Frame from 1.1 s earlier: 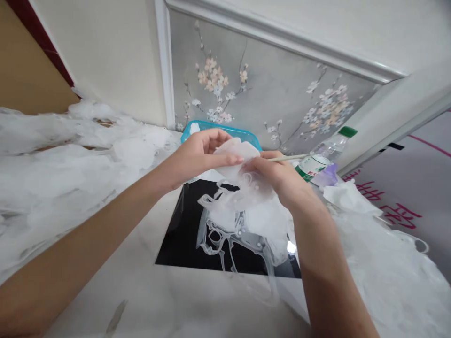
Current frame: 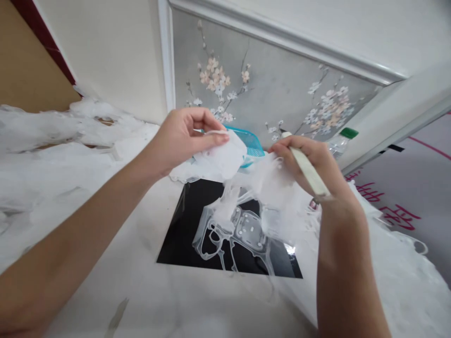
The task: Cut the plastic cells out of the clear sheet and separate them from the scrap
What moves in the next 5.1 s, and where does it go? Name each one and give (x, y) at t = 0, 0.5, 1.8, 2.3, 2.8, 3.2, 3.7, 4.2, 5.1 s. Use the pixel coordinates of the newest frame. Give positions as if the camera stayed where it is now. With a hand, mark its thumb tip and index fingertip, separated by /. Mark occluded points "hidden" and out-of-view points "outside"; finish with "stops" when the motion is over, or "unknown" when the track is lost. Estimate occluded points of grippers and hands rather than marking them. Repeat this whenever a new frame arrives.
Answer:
cream-handled craft knife: (304, 166) (296, 171) (266, 176) (257, 156) (249, 171) (235, 174) (271, 168) (285, 174) (302, 162)
clear molded plastic sheet: (250, 214) (243, 220) (232, 211) (229, 209) (228, 212) (227, 211) (228, 209) (229, 207) (238, 203)
translucent plastic cell: (222, 157) (218, 149) (223, 146) hidden hidden hidden hidden hidden hidden
left hand: (236, 141)/(224, 139) (221, 134)/(212, 134) (220, 135)/(214, 139) (240, 144)/(226, 161) (232, 151)/(223, 170) (219, 160)/(218, 166) (236, 146)/(231, 160) (243, 162)/(237, 171) (226, 181)/(228, 176)
right hand: (274, 147)/(271, 159) (262, 158)/(262, 170) (248, 178)/(255, 173) (245, 156)/(244, 156) (237, 169)/(236, 167) (222, 175)/(221, 171) (236, 154)/(243, 152) (244, 160)/(248, 158) (249, 151)/(257, 163)

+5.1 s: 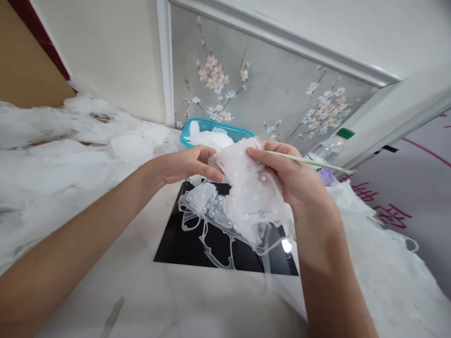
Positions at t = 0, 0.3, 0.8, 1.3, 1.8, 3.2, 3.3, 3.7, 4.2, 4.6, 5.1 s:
cream-handled craft knife: (300, 161) (304, 161) (263, 175) (279, 176) (289, 161) (308, 160) (284, 167) (289, 180) (330, 168) (294, 160) (245, 165)
clear molded plastic sheet: (236, 202) (229, 200) (227, 204) (229, 204) (229, 208) (226, 209) stops
translucent plastic cell: hidden hidden hidden (236, 178) (245, 156) (256, 164) (249, 178) (244, 187) (273, 167) (248, 159) (227, 144)
left hand: (224, 179)/(226, 174) (232, 171)/(230, 164) (246, 160)/(237, 173) (242, 172)/(236, 179) (244, 157)/(238, 168) (240, 159)/(232, 173) (243, 162)/(232, 177) (225, 146)/(221, 164) (213, 150)/(209, 164) (265, 188)/(254, 170) (225, 140)/(229, 145)
right hand: (247, 149)/(255, 161) (253, 146)/(262, 162) (235, 167)/(237, 160) (249, 156)/(245, 160) (258, 146)/(260, 153) (261, 136)/(259, 151) (246, 152)/(247, 157) (248, 178)/(246, 175) (281, 155)/(286, 155) (257, 140)/(260, 142) (220, 172)/(246, 158)

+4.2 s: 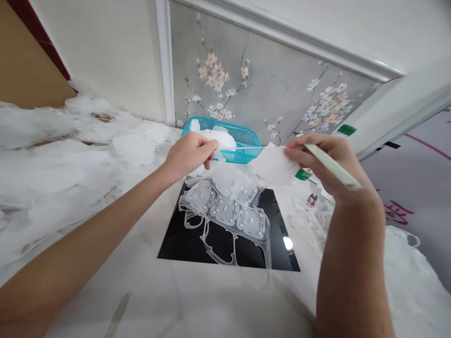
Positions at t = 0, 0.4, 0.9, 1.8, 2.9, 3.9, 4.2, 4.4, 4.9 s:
cream-handled craft knife: (330, 164) (294, 156) (245, 163) (275, 170) (310, 153) (304, 157) (295, 161) (272, 168) (299, 160)
translucent plastic cell: (273, 164) (249, 157) (228, 142) (223, 139) (229, 136) (231, 139) (232, 141) stops
left hand: (213, 148)/(210, 162) (265, 185)/(255, 168) (225, 137)/(229, 143) (230, 142)/(232, 140) (241, 144)/(231, 148) (236, 150)/(230, 150) (238, 152)/(232, 154) (235, 159)/(227, 160) (240, 153)/(235, 154)
right hand: (282, 152)/(286, 152) (257, 137)/(260, 139) (220, 170)/(247, 155) (238, 166)/(262, 161) (235, 161)/(237, 163) (234, 164)/(237, 169) (232, 167)/(236, 172) (227, 170)/(231, 180) (235, 169)/(239, 172)

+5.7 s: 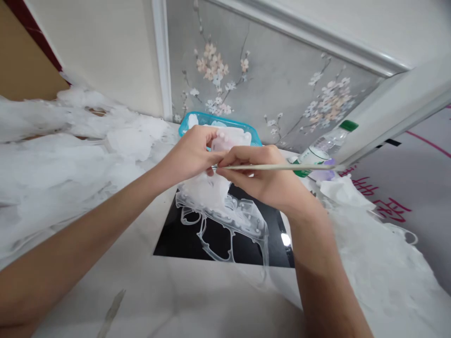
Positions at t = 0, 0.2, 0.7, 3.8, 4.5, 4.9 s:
cream-handled craft knife: (273, 167) (304, 153) (289, 156) (277, 205) (280, 201) (253, 199)
translucent plastic cell: (231, 141) (229, 139) (229, 141) (249, 189) (248, 181) (238, 180)
right hand: (222, 173)/(223, 178) (229, 164)/(235, 174) (225, 166)/(230, 174) (244, 185)/(246, 190) (252, 182)/(260, 190) (233, 193)/(250, 190)

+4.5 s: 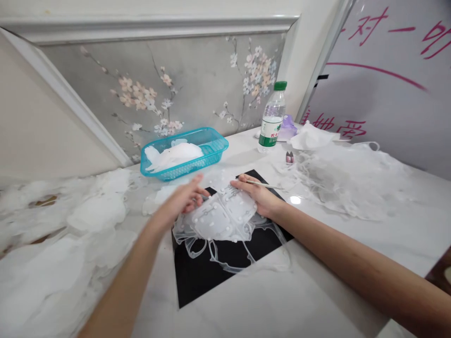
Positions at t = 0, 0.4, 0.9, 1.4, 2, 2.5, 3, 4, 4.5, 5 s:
cream-handled craft knife: (264, 185) (242, 197) (240, 195) (242, 198) (243, 197) (274, 180) (267, 173) (256, 199) (260, 192) (262, 192)
clear molded plastic sheet: (218, 221) (227, 226) (227, 227) (228, 227) stops
translucent plastic cell: (229, 184) (220, 188) (220, 189) (220, 189) (225, 184) (231, 186) stops
left hand: (201, 176)/(204, 187) (220, 190)/(217, 203) (219, 189)/(217, 204) (222, 190)/(221, 201) (230, 196)/(214, 180) (232, 202)/(229, 187) (230, 201)/(227, 184) (233, 205)/(231, 187) stops
right hand: (232, 184)/(244, 185) (220, 204)/(236, 190) (222, 203)/(232, 189) (224, 204)/(233, 192) (233, 185)/(244, 185) (262, 161)/(254, 165) (235, 185)/(235, 182) (234, 200)/(230, 206) (235, 197)/(234, 202) (235, 197)/(234, 203)

